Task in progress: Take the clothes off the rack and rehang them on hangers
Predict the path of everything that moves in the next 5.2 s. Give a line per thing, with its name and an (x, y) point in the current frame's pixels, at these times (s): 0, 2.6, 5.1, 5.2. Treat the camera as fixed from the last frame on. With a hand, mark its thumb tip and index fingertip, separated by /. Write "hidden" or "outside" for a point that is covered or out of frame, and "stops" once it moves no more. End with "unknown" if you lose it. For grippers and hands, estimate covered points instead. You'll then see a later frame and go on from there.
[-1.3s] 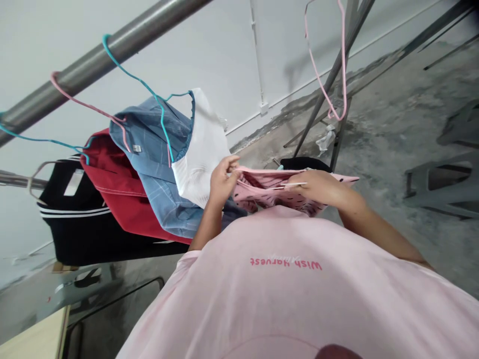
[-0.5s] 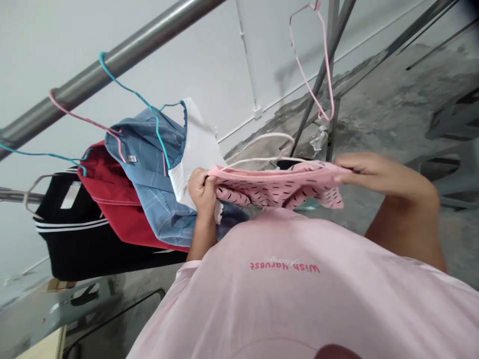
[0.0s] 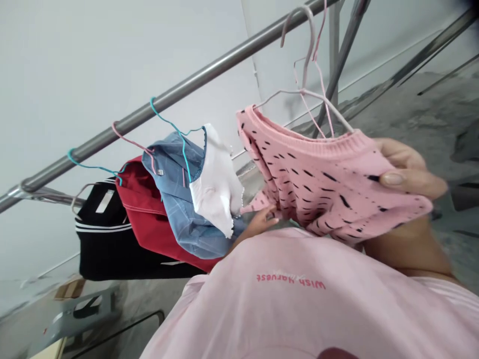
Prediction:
pink top with black dashes: (322, 184) (233, 154) stops
pale beige wire hanger: (303, 92) (209, 111) stops
pink wire hanger: (314, 80) (314, 80) (316, 81) (312, 109)
left hand: (279, 218)/(274, 206) (282, 219)/(280, 225) unknown
right hand: (376, 167)/(359, 163) (314, 191)/(312, 193) (323, 130)/(321, 126) (324, 153)/(322, 147)

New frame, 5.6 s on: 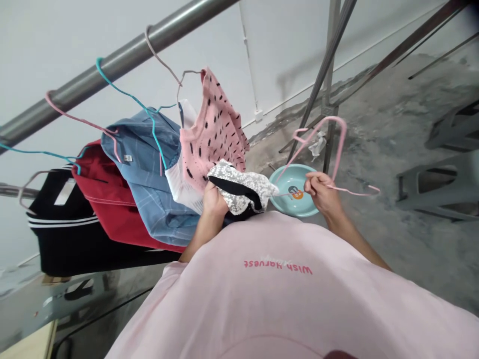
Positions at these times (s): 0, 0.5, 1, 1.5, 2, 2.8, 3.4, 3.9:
black top with white lace collar: (241, 190) (244, 187) (273, 186) (247, 193) (247, 191) (253, 191) (272, 187) (277, 192)
pink wire hanger: (323, 160) (267, 177) (307, 143) (310, 145) (268, 173) (284, 185) (316, 180) hidden
left hand: (223, 167)/(228, 162) (229, 165)/(233, 158) (249, 193)/(249, 188) (237, 176)/(239, 179) (228, 175)/(230, 176) (226, 170)/(227, 168) (234, 168)/(236, 166) (237, 171)/(237, 169)
right hand: (307, 181)/(304, 178) (267, 189)/(267, 182) (303, 163)/(305, 161) (324, 159)/(321, 168) (285, 177)/(287, 185) (294, 187)/(303, 194) (323, 182)/(326, 190) unknown

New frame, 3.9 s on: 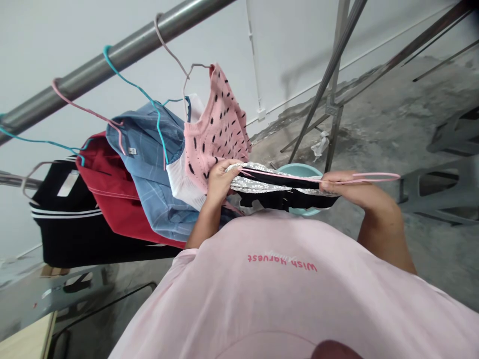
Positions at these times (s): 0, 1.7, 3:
black top with white lace collar: (281, 188) (287, 195) (339, 152)
pink wire hanger: hidden (317, 183) (328, 18)
left hand: (241, 166)/(241, 165) (254, 183)/(256, 183) (253, 194)/(252, 191)

